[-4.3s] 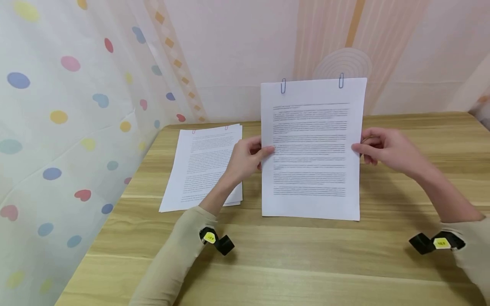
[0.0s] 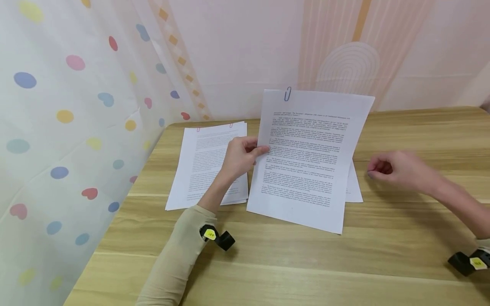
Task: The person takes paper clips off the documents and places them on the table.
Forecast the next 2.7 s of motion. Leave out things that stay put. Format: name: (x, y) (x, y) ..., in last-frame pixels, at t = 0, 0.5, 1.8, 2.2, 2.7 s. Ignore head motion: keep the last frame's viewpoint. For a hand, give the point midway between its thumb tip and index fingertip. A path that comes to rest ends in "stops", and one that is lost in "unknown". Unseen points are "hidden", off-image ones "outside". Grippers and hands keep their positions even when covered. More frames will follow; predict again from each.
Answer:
blue paper clip: (368, 176) (367, 185) (365, 191) stops
right hand: (355, 175) (353, 184) (367, 132) (356, 119) (335, 106)

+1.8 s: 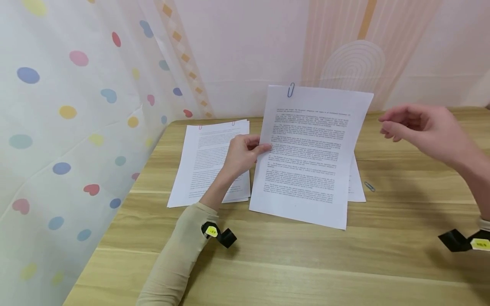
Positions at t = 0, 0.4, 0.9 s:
right hand: (368, 128) (358, 114) (337, 102)

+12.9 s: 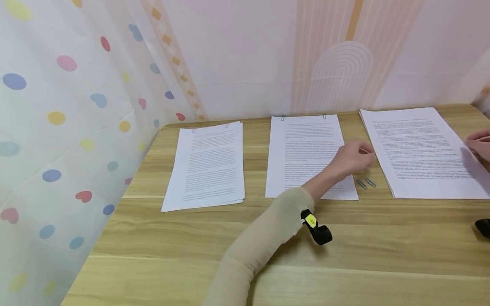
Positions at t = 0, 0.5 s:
left hand: (361, 155) (340, 155)

